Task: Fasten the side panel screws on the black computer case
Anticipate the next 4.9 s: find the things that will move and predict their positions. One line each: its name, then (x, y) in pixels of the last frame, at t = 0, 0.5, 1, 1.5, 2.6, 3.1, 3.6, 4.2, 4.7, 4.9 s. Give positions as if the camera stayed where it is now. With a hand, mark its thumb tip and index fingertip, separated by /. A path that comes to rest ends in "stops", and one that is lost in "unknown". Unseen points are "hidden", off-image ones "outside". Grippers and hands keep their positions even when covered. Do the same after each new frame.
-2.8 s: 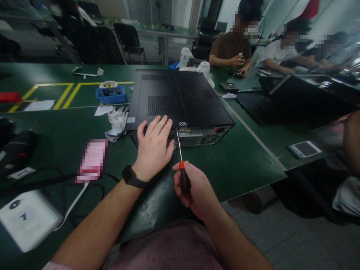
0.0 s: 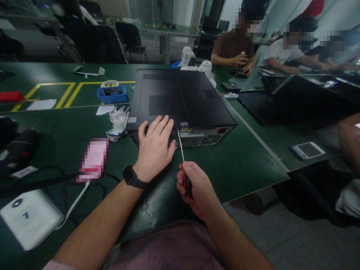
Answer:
right hand: (184, 161)/(181, 168) (183, 160)/(182, 168) (182, 161)/(182, 167) (183, 159)/(182, 168) (185, 160)/(178, 167) (186, 160)/(180, 167) (183, 161)/(181, 167) (185, 162)/(178, 169) (181, 166)/(184, 175) (184, 161)/(186, 171)

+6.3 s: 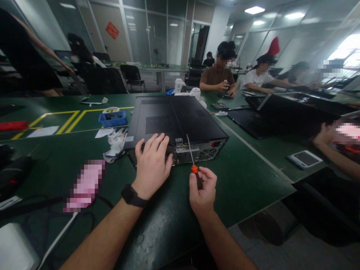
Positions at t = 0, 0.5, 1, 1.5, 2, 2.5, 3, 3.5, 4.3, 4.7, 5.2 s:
red and black screwdriver: (194, 168) (195, 168) (190, 176) (190, 177) (190, 177) (188, 177) (188, 176) (188, 178) (183, 179) stops
right hand: (192, 176)/(199, 168) (193, 178)/(198, 171) (192, 189)/(193, 181) (192, 191)/(192, 182) (192, 190)/(192, 181) (190, 191)/(188, 181) (192, 190)/(192, 179) (188, 184)/(189, 193) (185, 176)/(182, 190) (184, 173)/(178, 187) (183, 173)/(177, 185)

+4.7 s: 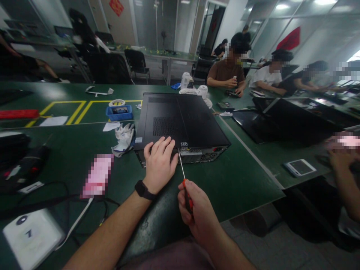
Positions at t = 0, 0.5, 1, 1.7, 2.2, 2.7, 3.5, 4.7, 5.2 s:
left hand: (175, 154)/(176, 142) (176, 154)/(177, 142) (175, 154)/(177, 142) (175, 154)/(176, 142) (175, 154)/(175, 142) (175, 154)/(176, 142) (175, 154)/(176, 141) (186, 200)/(191, 191) (182, 197)/(189, 198)
right hand: (187, 178)/(180, 188) (187, 177)/(180, 186) (188, 176)/(181, 185) (186, 176)/(180, 184) (187, 176)/(179, 183) (187, 176)/(178, 185) (185, 177)/(179, 186) (180, 178)/(178, 193) (194, 159)/(196, 158)

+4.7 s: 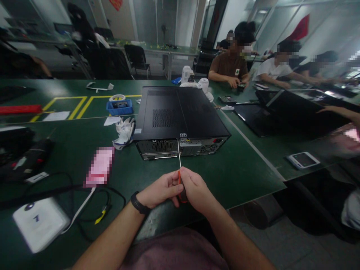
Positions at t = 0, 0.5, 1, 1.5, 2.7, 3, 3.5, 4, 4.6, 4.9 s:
left hand: (185, 187)/(190, 180) (181, 184)/(189, 187) (179, 184)/(185, 189) (181, 182)/(187, 186) (182, 183)/(190, 181) (181, 184)/(185, 180) (185, 181)/(188, 179) (190, 180)/(197, 180) (185, 180)/(190, 181) (185, 178)/(193, 180)
right hand: (179, 167)/(177, 182) (193, 148)/(195, 148) (201, 98)/(204, 100) (197, 102)/(201, 103) (199, 103)/(201, 105) stops

